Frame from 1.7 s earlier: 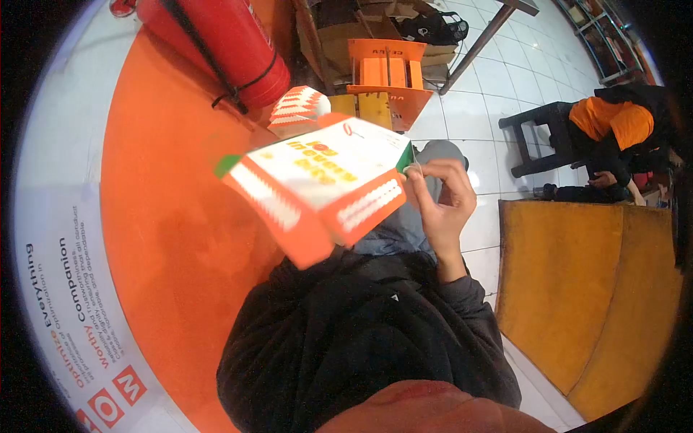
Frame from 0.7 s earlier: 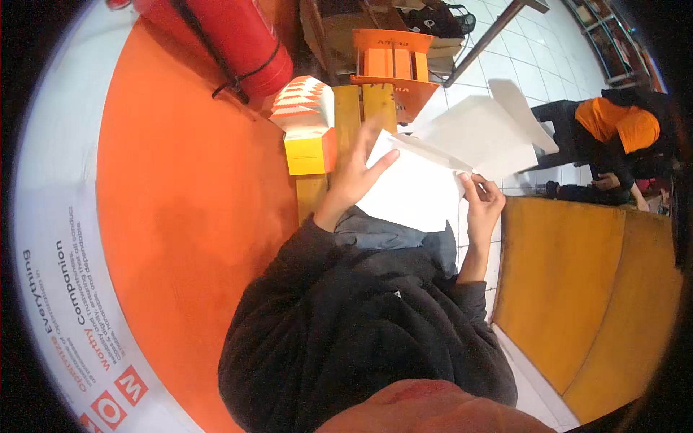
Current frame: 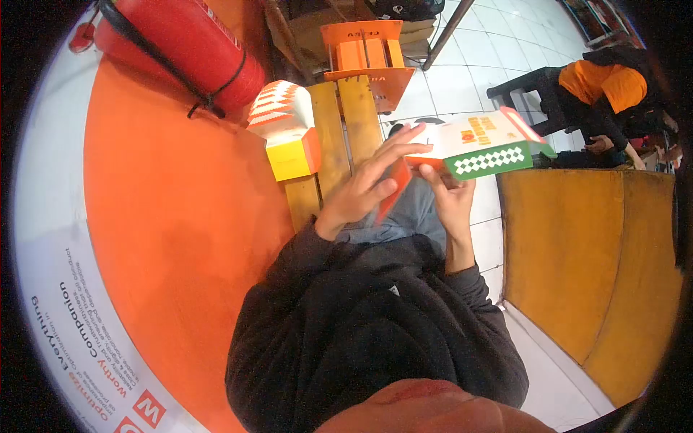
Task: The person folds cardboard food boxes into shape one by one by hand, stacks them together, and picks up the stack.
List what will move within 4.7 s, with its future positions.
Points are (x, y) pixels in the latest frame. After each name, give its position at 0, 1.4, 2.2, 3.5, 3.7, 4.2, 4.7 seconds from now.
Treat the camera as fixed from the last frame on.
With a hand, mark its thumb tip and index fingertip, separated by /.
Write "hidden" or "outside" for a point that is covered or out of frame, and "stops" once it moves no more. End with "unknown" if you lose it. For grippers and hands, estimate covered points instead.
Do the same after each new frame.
printed cardboard food box: (460, 152) (427, 162) (393, 161) (381, 160) (383, 156) (368, 141) (387, 146)
left hand: (409, 175)/(423, 149) (427, 200)/(451, 187) (419, 189)/(427, 170) (411, 173)/(393, 136) (411, 176)/(391, 136) (396, 160)/(377, 137) (328, 129)/(343, 131)
right hand: (422, 170)/(425, 149) (439, 205)/(446, 183) (447, 173)/(449, 181) (420, 161)/(427, 154) (416, 164)/(424, 157) (404, 182)/(400, 152) (438, 154)/(432, 132)

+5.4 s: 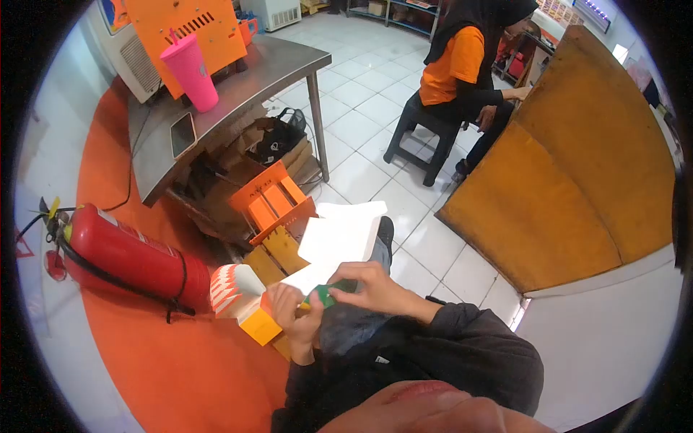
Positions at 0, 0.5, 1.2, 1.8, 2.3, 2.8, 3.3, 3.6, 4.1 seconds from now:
printed cardboard food box: (330, 254) (346, 273) (337, 296) (349, 295) (346, 306) (344, 300) (292, 289) (299, 298) (294, 292)
left hand: (312, 290)/(300, 302) (307, 291)/(305, 299) (304, 270)/(302, 263) (314, 282)/(319, 260) (333, 292)/(331, 284) (333, 296)/(324, 293) (313, 292)/(286, 292) (323, 295)/(309, 285) (328, 292)/(315, 285)
right hand: (336, 295)/(331, 284) (326, 304)/(322, 293) (363, 287)/(364, 281) (338, 261)/(340, 257) (338, 280)/(334, 274) (334, 284)/(332, 280) (333, 289)/(330, 279) (333, 292)/(325, 282) (345, 289)/(335, 281)

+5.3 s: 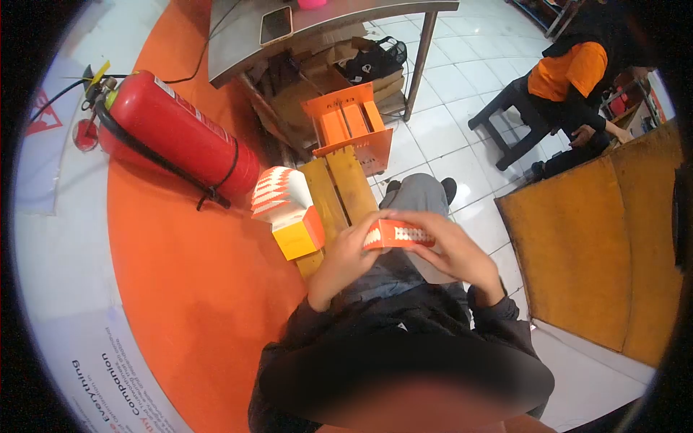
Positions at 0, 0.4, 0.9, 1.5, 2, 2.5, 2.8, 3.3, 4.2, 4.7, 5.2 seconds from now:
printed cardboard food box: (403, 238) (402, 200) (396, 217) (402, 217) (400, 216) (394, 219) (387, 213) (385, 211) (401, 221) (405, 240) (399, 251)
left hand: (386, 238)/(384, 203) (359, 215)/(340, 192) (390, 255)/(384, 245) (365, 237)/(372, 232) (370, 239)/(374, 234) (373, 223)/(369, 219) (383, 227)/(365, 223) (374, 233)/(370, 233) (362, 221)/(355, 185) (376, 217)/(377, 203) (395, 232)/(403, 203)
right hand: (413, 246)/(403, 212) (390, 257)/(379, 246) (401, 243)/(396, 226) (390, 244)/(389, 236) (386, 249)/(387, 237) (398, 237)/(399, 229) (399, 238)/(401, 226) (385, 246)/(385, 234) (428, 218)/(417, 211) (415, 214)/(417, 224) (417, 209)/(399, 217)

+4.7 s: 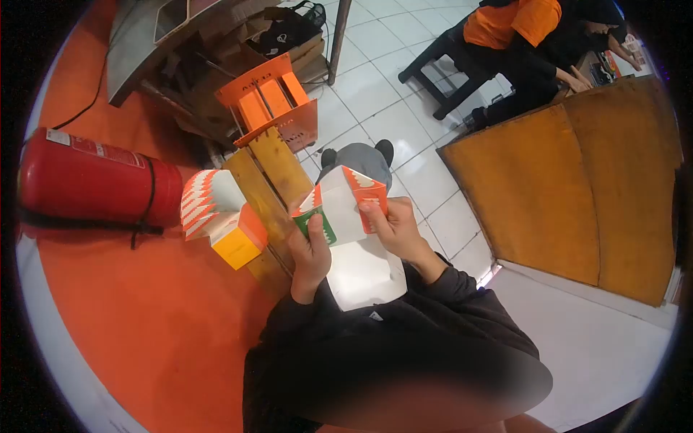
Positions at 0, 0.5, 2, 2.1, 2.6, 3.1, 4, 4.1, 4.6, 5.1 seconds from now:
printed cardboard food box: (352, 236) (348, 249) (219, 213) (223, 212) (239, 223) (254, 212) outside outside outside outside
stack of folded food boxes: (223, 219) (223, 219) (217, 206) (220, 208) (232, 215) (240, 203) outside outside outside outside
left hand: (314, 217)/(311, 198) (338, 228)/(341, 194) (238, 225)/(206, 220) (227, 224)/(199, 223) (223, 227)/(232, 226) (234, 211)/(252, 210) outside outside outside outside
right hand: (358, 208)/(361, 215) (359, 199)/(340, 208) (226, 207)/(238, 192) (227, 207)/(239, 192) (236, 216)/(239, 210) (258, 213)/(263, 190) outside outside outside outside

